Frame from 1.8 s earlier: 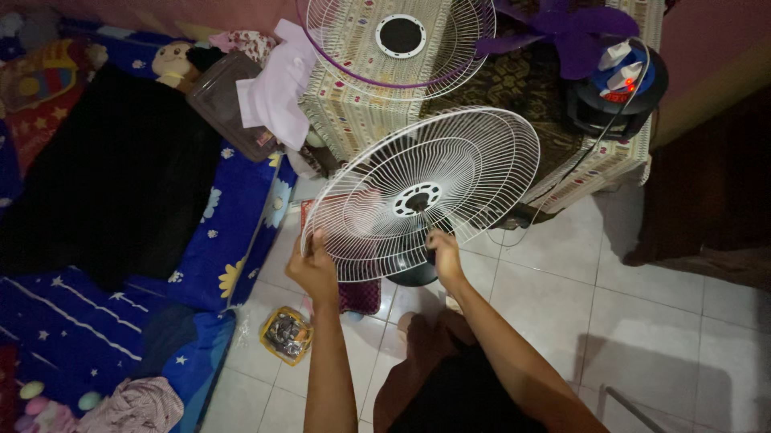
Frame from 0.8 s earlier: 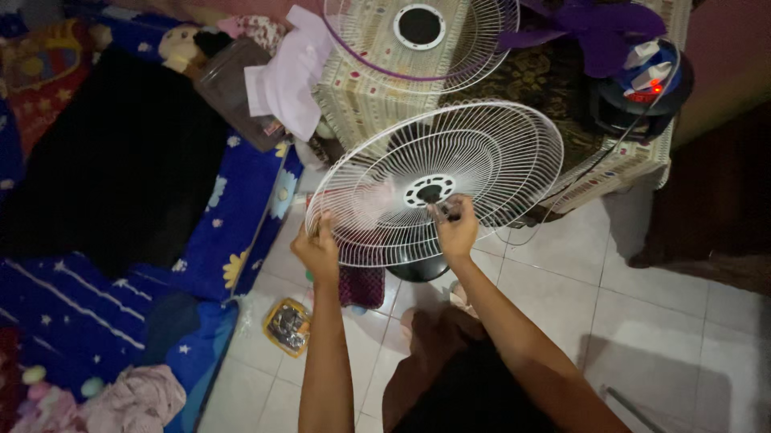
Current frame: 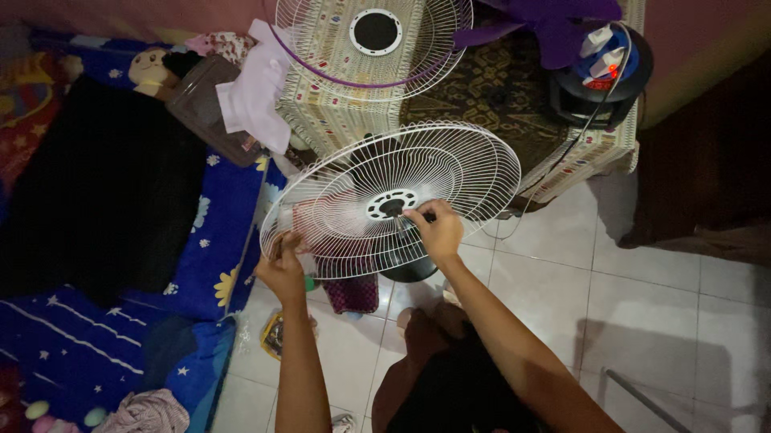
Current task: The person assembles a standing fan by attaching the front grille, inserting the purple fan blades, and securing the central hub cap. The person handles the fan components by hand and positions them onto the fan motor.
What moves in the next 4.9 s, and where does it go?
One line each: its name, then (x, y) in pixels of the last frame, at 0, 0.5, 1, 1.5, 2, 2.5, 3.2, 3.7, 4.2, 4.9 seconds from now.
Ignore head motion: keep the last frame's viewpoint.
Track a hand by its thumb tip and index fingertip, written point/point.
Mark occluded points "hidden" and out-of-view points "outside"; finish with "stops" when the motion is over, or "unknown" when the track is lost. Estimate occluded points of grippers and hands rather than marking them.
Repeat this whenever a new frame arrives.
white wire rear fan grille: (392, 201) (393, 203) (394, 199) (394, 199) (394, 196) (397, 194) (396, 190) (390, 186) (393, 170) (386, 164)
black plastic grille lock nut: (426, 215) (419, 230) (430, 226) (406, 245) (409, 219) (396, 210) (393, 204) (389, 199) (394, 186) (387, 180)
left hand: (288, 237)/(289, 232) (290, 239)/(289, 235) (290, 238)/(290, 235) (291, 236)/(287, 236) (292, 241)/(290, 235) (296, 241)/(295, 241) (290, 213)/(285, 210) (284, 214)/(279, 211) (290, 191)/(284, 190) (283, 204)/(280, 201)
right hand: (406, 212)/(422, 215) (423, 236)/(413, 217) (430, 233)/(425, 218) (407, 250)/(401, 240) (406, 213)/(422, 207) (398, 213)/(414, 211) (398, 200)/(414, 204) (395, 193)/(408, 204) (404, 184)/(414, 193) (396, 179)/(406, 178)

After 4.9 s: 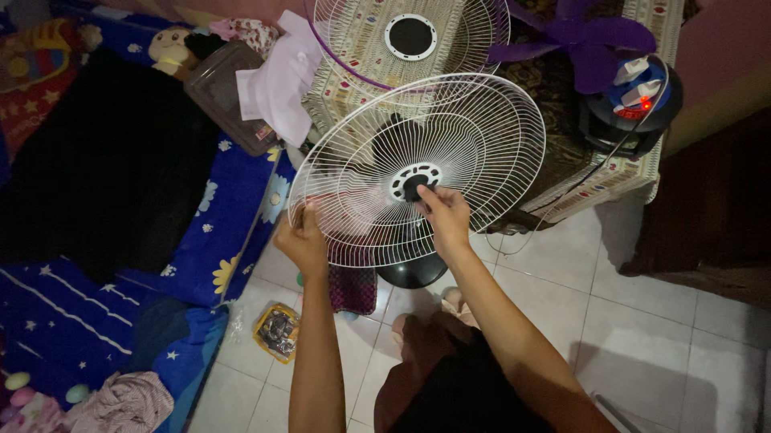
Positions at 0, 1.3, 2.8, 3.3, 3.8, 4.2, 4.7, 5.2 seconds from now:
white wire rear fan grille: (416, 173) (419, 187) (420, 187) (420, 186) (419, 187) (423, 193) stops
black plastic grille lock nut: (414, 189) (420, 200) (418, 201) (420, 198) (422, 199) stops
left hand: (310, 205)/(307, 201) (312, 220)/(307, 211) (314, 221)/(312, 216) stops
right hand: (424, 189)/(432, 188) (406, 207)/(436, 196) (406, 212)/(423, 191) (411, 201)/(440, 188) (410, 194)/(437, 192) (403, 204)/(440, 199) (413, 201)/(427, 227) (408, 208)/(420, 219)

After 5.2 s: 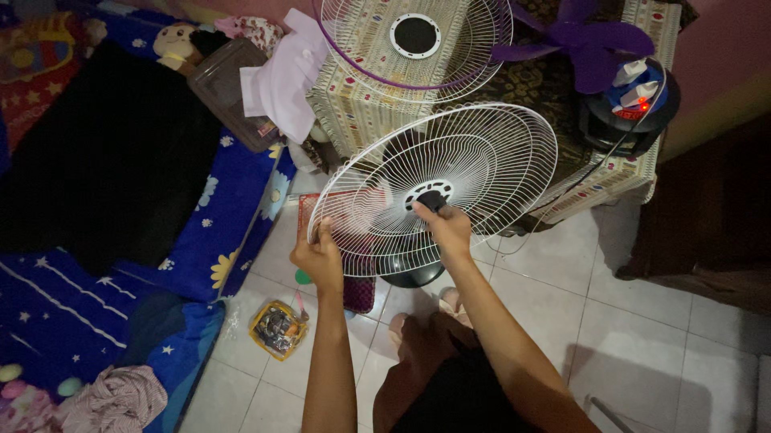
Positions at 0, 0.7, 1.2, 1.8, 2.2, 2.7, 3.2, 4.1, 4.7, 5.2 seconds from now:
white wire rear fan grille: (431, 191) (433, 192) (429, 187) (428, 185) (432, 192) (433, 193) (435, 195) (438, 200) (438, 201) (435, 207)
right hand: (416, 205)/(427, 216) (417, 206)/(437, 205) (415, 195)/(437, 202) (424, 188)/(435, 210) (457, 181)/(423, 205) (452, 191)/(417, 216) (447, 191)/(429, 218) (435, 192)/(429, 220) (430, 204)/(440, 226) (434, 217)/(438, 200)

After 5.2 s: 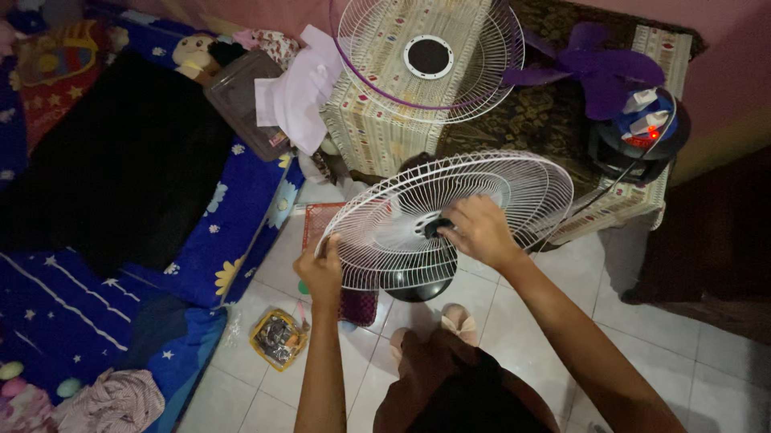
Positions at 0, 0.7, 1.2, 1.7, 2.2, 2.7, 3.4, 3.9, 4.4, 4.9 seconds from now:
white wire rear fan grille: (442, 221) (433, 226) (430, 238) (419, 242) (430, 250) (434, 254) (431, 252) (429, 251) (433, 253) (438, 257)
black plastic grille lock nut: (438, 227) (431, 237) (434, 237) (426, 237) (440, 248) (444, 254) (441, 248) (435, 245) (440, 248) (445, 251)
left hand: (336, 237)/(331, 234) (393, 201)/(394, 175) (412, 216)/(416, 154) (396, 222)/(424, 200) (407, 231)/(445, 203) stops
right hand: (440, 232)/(445, 216) (431, 240)/(448, 236) (422, 248)/(446, 236) (415, 247)/(434, 236) (428, 254)/(449, 244) (427, 257)/(449, 244) (424, 256)/(451, 244) (418, 255)/(448, 240) (426, 260)/(464, 247) (456, 244)/(451, 252)

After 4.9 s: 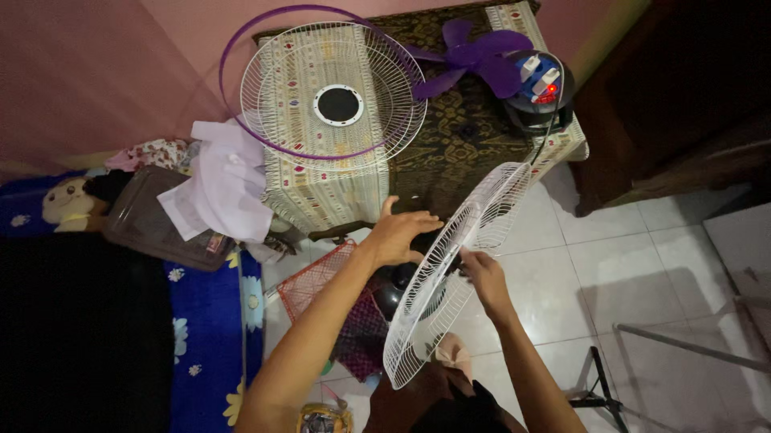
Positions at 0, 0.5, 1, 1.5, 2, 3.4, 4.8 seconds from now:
right hand: (465, 250)/(460, 258) (461, 255)/(465, 263) (444, 274)/(459, 253) (462, 252)/(450, 265) (447, 271)/(464, 254) (463, 249)/(465, 268) (448, 273)/(454, 256)

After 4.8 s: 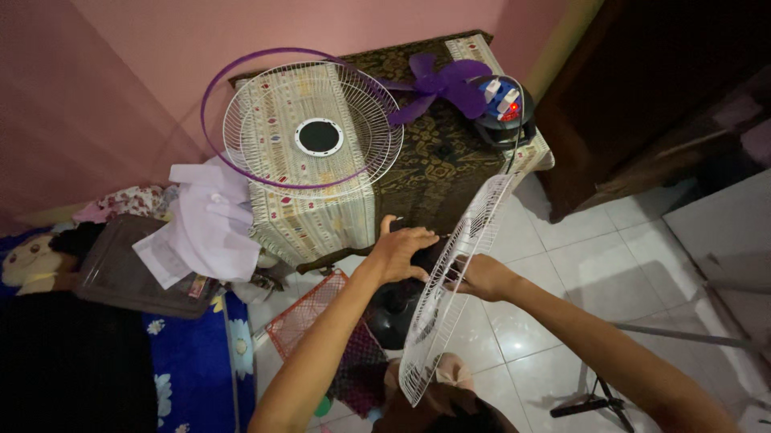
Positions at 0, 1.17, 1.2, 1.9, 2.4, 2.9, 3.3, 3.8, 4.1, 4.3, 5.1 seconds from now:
white wire rear fan grille: (451, 284) (460, 286) (460, 286) (465, 288) (428, 273) (423, 275) (424, 273) (418, 274) (419, 276) (418, 277) (421, 268)
black plastic grille lock nut: (457, 273) (453, 287) (453, 287) (442, 282) (432, 270) (425, 274) (432, 269) (424, 271) stops
left hand: (424, 283)/(435, 237) (456, 278)/(488, 225) (456, 279)/(488, 225) (448, 284)/(488, 229) (507, 316)/(506, 311) (426, 271)/(432, 280) (418, 274)/(431, 278) (411, 281)/(423, 270) (410, 282)/(418, 272) (417, 276)/(429, 273) (434, 263)/(428, 282)
right hand: (447, 288)/(450, 271) (458, 266)/(449, 296) (457, 266)/(449, 296) (447, 271)/(435, 287) (443, 260)/(429, 280) (433, 262)/(436, 280) (430, 272)/(443, 280) (426, 281)/(416, 277) (425, 273)/(441, 275) (424, 269)/(432, 277) (425, 260)/(419, 284)

